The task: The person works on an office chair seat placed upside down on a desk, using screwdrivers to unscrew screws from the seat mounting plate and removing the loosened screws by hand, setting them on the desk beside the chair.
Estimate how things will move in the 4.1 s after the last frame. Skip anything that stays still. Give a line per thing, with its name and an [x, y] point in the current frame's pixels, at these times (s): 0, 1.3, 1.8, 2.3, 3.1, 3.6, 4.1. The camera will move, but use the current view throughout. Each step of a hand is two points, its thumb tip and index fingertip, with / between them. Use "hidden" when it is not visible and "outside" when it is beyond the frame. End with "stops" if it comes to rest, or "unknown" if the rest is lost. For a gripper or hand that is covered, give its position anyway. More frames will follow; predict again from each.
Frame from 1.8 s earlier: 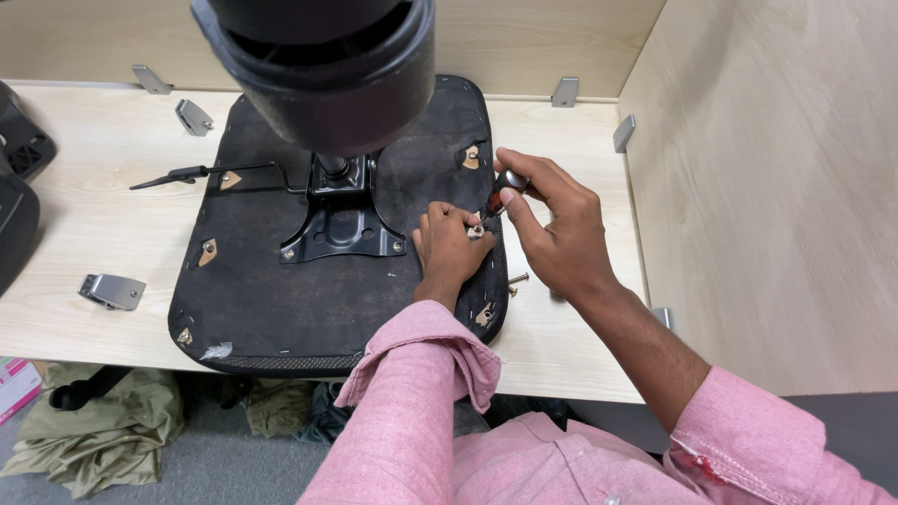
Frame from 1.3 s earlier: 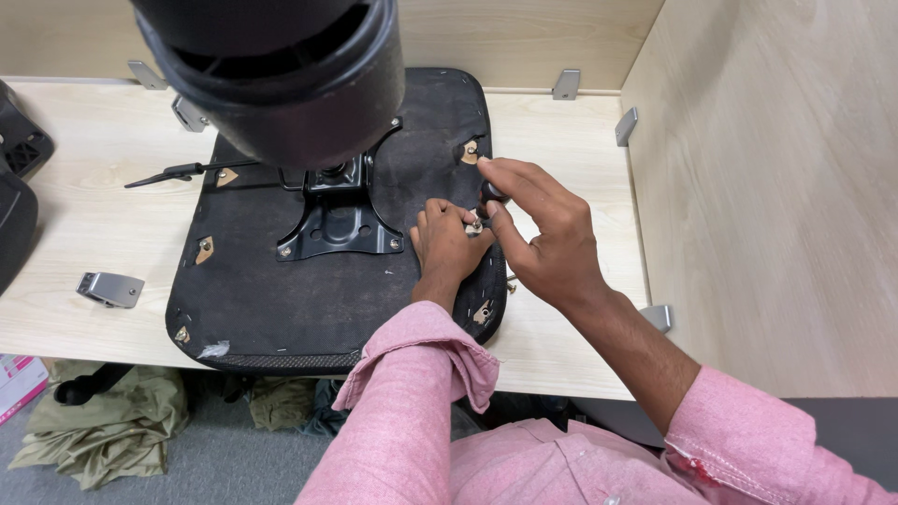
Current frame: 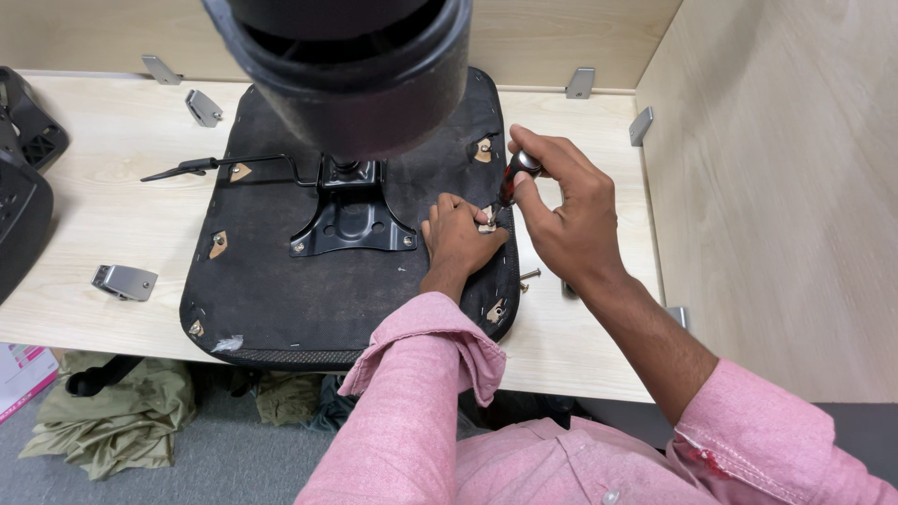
red and black screwdriver: [512, 180] [505, 189] [486, 190] [484, 188] [500, 179] [504, 186] [512, 190]
silver screw: [488, 222] [466, 221] [450, 220] [453, 219] [468, 220] [472, 219] [483, 219]
left hand: [506, 239]/[483, 226] [502, 239]/[482, 221] [498, 239]/[481, 217] [497, 241]/[482, 217] [500, 229]/[466, 217] stops
right hand: [520, 173]/[510, 128] [522, 174]/[529, 133] [505, 182]/[513, 133] [489, 174]/[497, 138] [518, 160]/[511, 116] [518, 177]/[519, 134] [517, 183]/[522, 134]

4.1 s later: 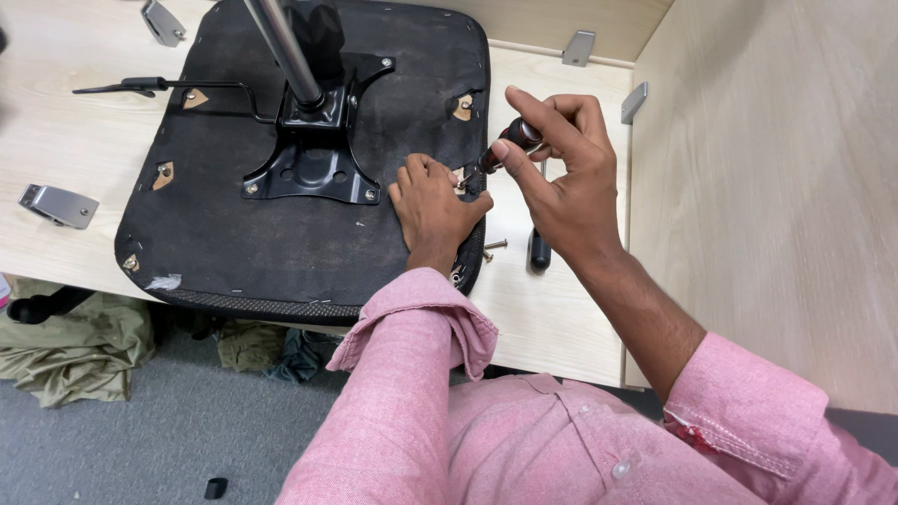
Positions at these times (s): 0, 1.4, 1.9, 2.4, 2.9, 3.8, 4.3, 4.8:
red and black screwdriver: [495, 156] [484, 179] [503, 160] [537, 141] [534, 148] [527, 181] [524, 193] [521, 191]
left hand: [486, 201]/[447, 182] [490, 199]/[454, 183] [481, 200]/[457, 184] [464, 185]/[451, 184] [470, 170]/[475, 165] [474, 180]/[466, 175] [472, 187]/[479, 183] [473, 180]/[475, 172]
right hand: [502, 149]/[512, 94] [481, 196]/[481, 179] [513, 144]/[527, 127] [559, 124]/[570, 113] [558, 138]/[569, 125] [544, 199]/[549, 200] [542, 211]/[538, 208] [542, 208]/[538, 208]

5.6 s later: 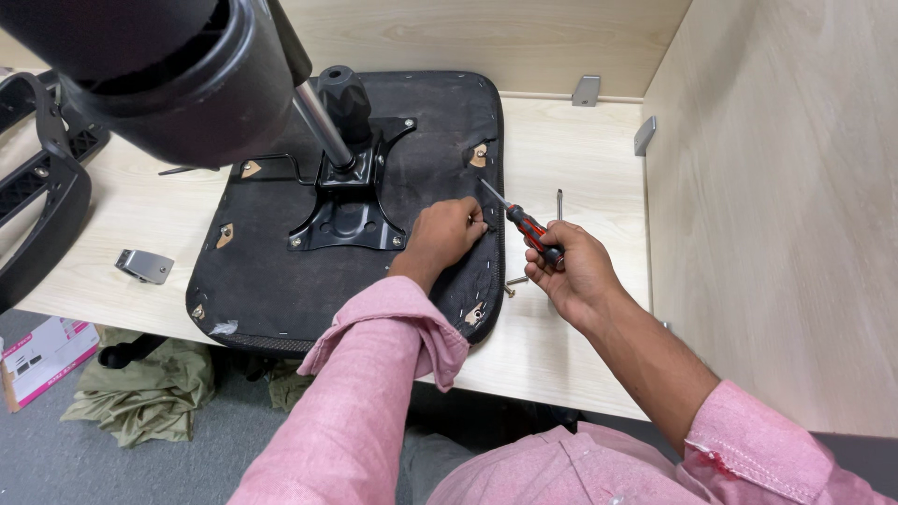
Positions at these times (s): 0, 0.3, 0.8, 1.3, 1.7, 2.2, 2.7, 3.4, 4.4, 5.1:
red and black screwdriver: [523, 222] [527, 223] [527, 227] [526, 230] [536, 223] [556, 219] [586, 222] [556, 201] [511, 127] [497, 111]
silver screw: [471, 217] hidden hidden hidden [472, 207] [476, 197] [508, 227] [547, 265] [548, 273] [548, 273]
left hand: [484, 227]/[473, 223] [482, 228]/[470, 223] [487, 212]/[472, 217] [474, 202]/[465, 220] [466, 205]/[466, 200] [466, 203]/[465, 192] [533, 259]/[538, 257] [542, 254]/[546, 239] [508, 250]/[490, 173] [507, 244]/[490, 170]
right hand: [544, 235]/[545, 229] [546, 236]/[546, 233] [546, 241]/[548, 237] [544, 240]/[547, 237] [554, 236]/[556, 233] [573, 236]/[577, 229] [597, 239]/[606, 231] [583, 211]/[587, 206] [519, 116]/[524, 102] [497, 88]/[511, 71]

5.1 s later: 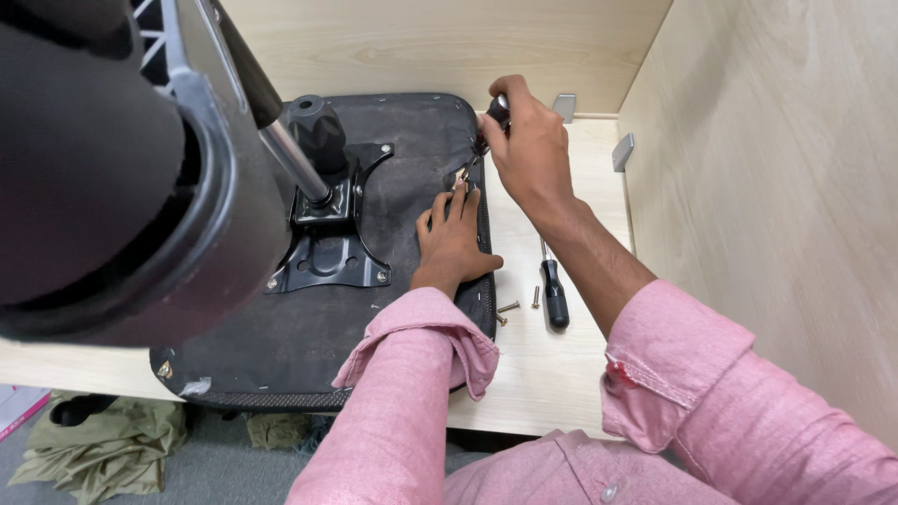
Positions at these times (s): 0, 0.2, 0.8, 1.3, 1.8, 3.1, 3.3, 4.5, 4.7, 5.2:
red and black screwdriver: [484, 137] [479, 123] [462, 110] [463, 118] [461, 116] [451, 120] [452, 118] [469, 109] [455, 113] [456, 121]
left hand: [495, 268]/[472, 192] [494, 266]/[473, 196] [493, 249]/[473, 193] [494, 236]/[465, 176] [495, 239]/[448, 164] [495, 238]/[454, 169] stops
right hand: [484, 115]/[496, 97] [472, 106]/[480, 78] [454, 85]/[457, 40] [445, 97]/[445, 62] [461, 108]/[441, 62] [433, 110]/[431, 79] [439, 105]/[434, 76] [469, 91]/[462, 53] [456, 99]/[445, 58] [426, 111]/[422, 95]

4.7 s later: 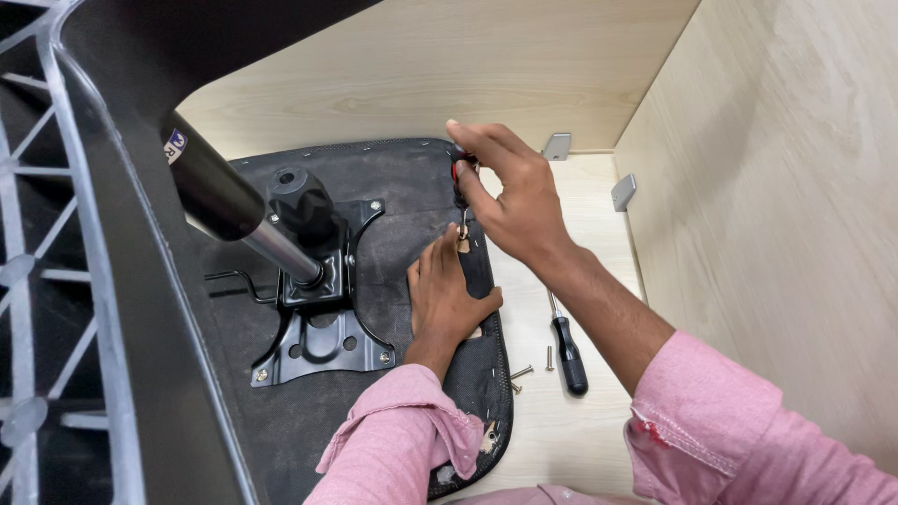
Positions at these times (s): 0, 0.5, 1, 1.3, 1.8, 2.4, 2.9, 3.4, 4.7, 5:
right hand: [460, 166]/[447, 124] [427, 182]/[422, 165] [433, 177]/[428, 159] [434, 175]/[429, 155] [433, 180]/[421, 156] [452, 178]/[437, 146] [452, 168]/[440, 137] [435, 176]/[427, 146] [450, 183]/[442, 120] [449, 185]/[441, 120]

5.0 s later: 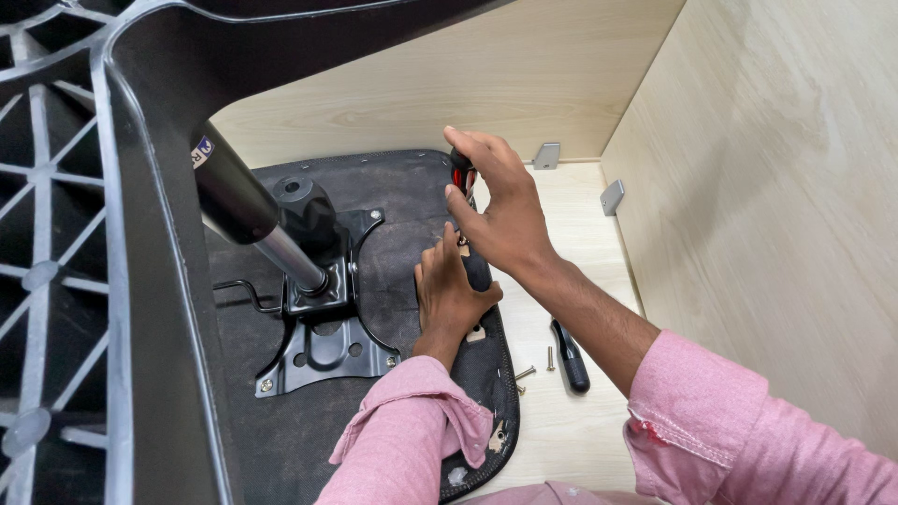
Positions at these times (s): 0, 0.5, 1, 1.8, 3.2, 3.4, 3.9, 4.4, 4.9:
red and black screwdriver: [459, 180] [464, 194] [465, 194] [469, 188] [467, 189] [453, 187] [456, 209] [466, 197] [470, 202]
right hand: [452, 191]/[446, 128] [453, 179]/[447, 148] [451, 174]/[445, 158] [452, 175]/[440, 146] [445, 185]/[442, 190] [423, 182]/[440, 175] [457, 215]/[424, 182] [478, 202]/[466, 186] [452, 180]/[487, 191]

